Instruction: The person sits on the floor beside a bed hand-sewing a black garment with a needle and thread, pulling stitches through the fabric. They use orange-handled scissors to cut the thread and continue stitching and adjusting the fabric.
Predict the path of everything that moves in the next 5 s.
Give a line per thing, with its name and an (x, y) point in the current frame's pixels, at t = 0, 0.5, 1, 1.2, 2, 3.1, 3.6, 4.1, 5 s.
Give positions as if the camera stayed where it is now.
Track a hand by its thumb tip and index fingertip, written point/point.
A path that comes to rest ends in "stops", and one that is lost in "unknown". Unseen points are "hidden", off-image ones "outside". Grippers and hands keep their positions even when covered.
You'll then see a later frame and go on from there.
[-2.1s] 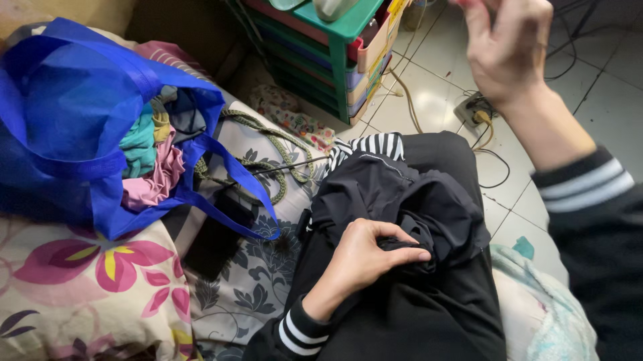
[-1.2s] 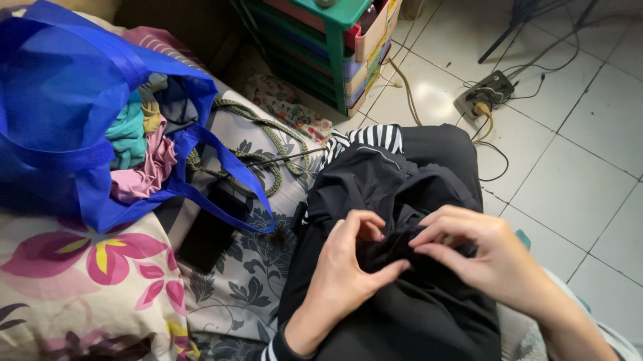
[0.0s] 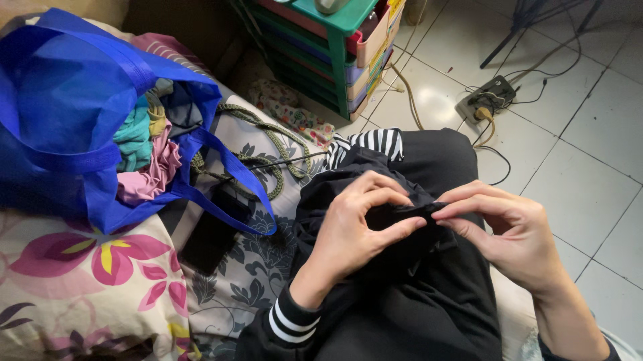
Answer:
sewing needle with thread: hidden hidden (430, 212) (425, 213) (418, 214) (410, 211) (409, 215) (411, 218) (413, 220)
left hand: (421, 222)/(405, 204) (416, 216)/(415, 203) (410, 214)/(409, 208) (407, 217)/(406, 210) (406, 219)/(404, 209) (403, 221)/(406, 212) (403, 221)/(400, 213) (405, 226)/(402, 217) (408, 225)/(404, 218)
right hand: (449, 225)/(440, 216) (450, 224)/(443, 214) (447, 218)/(450, 205) (440, 224)/(445, 210) (432, 226)/(438, 214) (423, 224)/(428, 212) (441, 214)/(447, 206) (449, 203)/(444, 194) (421, 241)/(437, 214)

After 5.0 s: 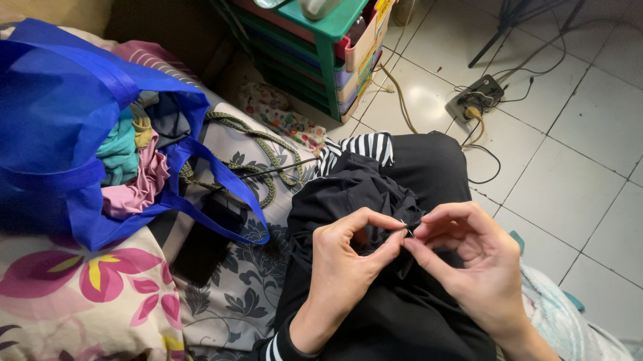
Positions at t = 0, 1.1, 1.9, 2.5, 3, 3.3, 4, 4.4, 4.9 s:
black garment: (366, 207) (365, 208) (365, 210) (368, 209) (371, 213) (374, 214) (383, 221) (382, 226) (378, 226)
sewing needle with thread: (405, 226) (403, 226) (403, 223) (392, 213) (385, 175) (387, 152) (394, 99) (395, 99) (377, 150)
left hand: (400, 232)/(396, 225) (399, 237)/(398, 225) (398, 244)/(398, 228) (403, 242)/(394, 234) (390, 233)/(389, 227) (381, 224)/(382, 221) (369, 194)/(373, 190) (367, 167)/(383, 155) (364, 141)/(384, 133)
right hand: (413, 246)/(428, 219) (421, 237)/(434, 220) (409, 216)/(408, 223) (401, 212)/(402, 220) (398, 157)/(392, 170) (398, 142)/(381, 143) (401, 94)/(381, 92) (400, 97)/(375, 96) (388, 147)/(375, 136)

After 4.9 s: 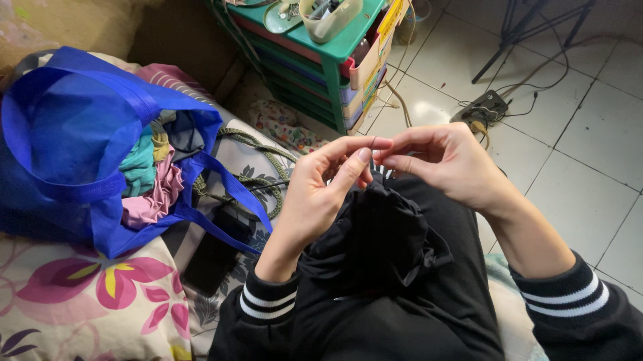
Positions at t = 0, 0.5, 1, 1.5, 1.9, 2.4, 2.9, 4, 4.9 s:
black garment: (382, 237) (381, 237) (383, 237) (380, 234) (380, 232) (379, 230) (380, 227) (374, 223) (366, 224)
sewing needle with thread: (381, 163) (382, 162) (406, 118) hidden hidden hidden hidden hidden hidden
left hand: (367, 154)/(386, 147) (366, 151)/(387, 143) (385, 181)/(391, 168) (392, 208)/(394, 187) (392, 212)/(389, 198) (389, 212)/(392, 196) (385, 208)/(366, 186) (413, 223)/(409, 212) (445, 255)/(442, 249)
right hand: (391, 161)/(379, 150) (395, 162)/(389, 146) (419, 98)/(416, 98) (439, 33)/(418, 36) (427, 27)/(417, 24) (392, 46)/(406, 38) (388, 48)/(404, 37) (364, 50)/(372, 47) (256, 126)/(275, 112)

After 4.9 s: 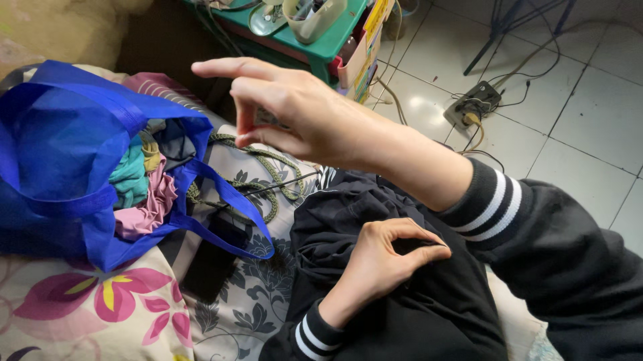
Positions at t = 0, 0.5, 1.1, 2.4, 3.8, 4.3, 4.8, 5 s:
left hand: (441, 250)/(438, 244) (416, 234)/(411, 225) (403, 243)/(405, 226) (391, 240)/(382, 225) (386, 229)/(386, 223) stops
right hand: (243, 131)/(261, 116) (394, 7)/outside outside (430, 223)/(428, 214) (419, 241)/(415, 225) (417, 239)/(413, 225) stops

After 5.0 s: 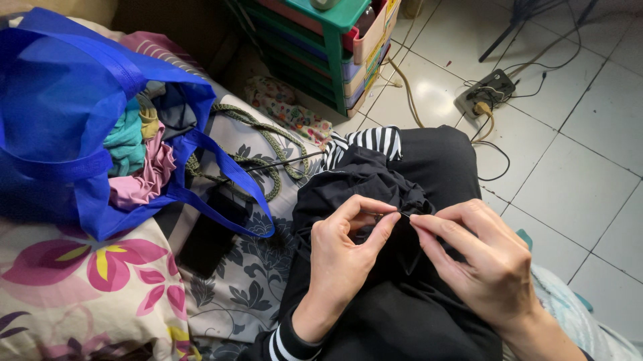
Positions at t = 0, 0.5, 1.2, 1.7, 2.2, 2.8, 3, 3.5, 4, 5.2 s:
sewing needle with thread: (405, 214) (403, 214) (403, 215) (400, 212) (397, 214) (397, 216) (397, 217) (393, 211) stops
right hand: (421, 229)/(422, 216) (413, 226)/(419, 214) (411, 227)/(418, 217) (409, 227)/(414, 217) (415, 226)/(420, 219) (443, 187)/(426, 200) (417, 203)/(414, 210) (421, 192)/(412, 202) (418, 190)/(392, 170) (441, 168)/(420, 153)

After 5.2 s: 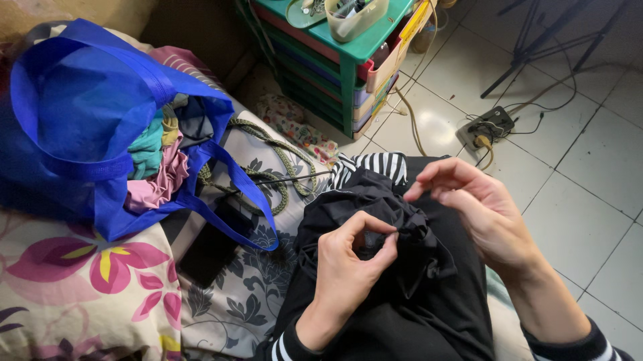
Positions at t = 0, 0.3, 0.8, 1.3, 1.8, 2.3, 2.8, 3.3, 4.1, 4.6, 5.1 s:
sewing needle with thread: (398, 231) (400, 232) (397, 230) (393, 222) (399, 229) (411, 229) (445, 130) (428, 71) (478, 105) (464, 43) (430, 55)
left hand: (395, 236)/(388, 234) (395, 239)/(389, 237) (395, 240)/(387, 232) (399, 249)/(397, 234) (398, 251)/(397, 235) (401, 258)/(401, 245) (407, 258)/(401, 236) (412, 255)/(417, 240) (414, 263)/(416, 249) (425, 284)/(419, 237) (416, 252)/(420, 254)
right hand: (445, 196)/(425, 180) (432, 174)/(415, 145) (424, 208)/(394, 184) (413, 222)/(397, 212) (411, 228)/(400, 209) (419, 215)/(396, 199) (462, 112)/(456, 69) (448, 53)/(463, 23) (488, 88)/(501, 71) (475, 26)/(485, 13) (434, 34)/(440, 22)

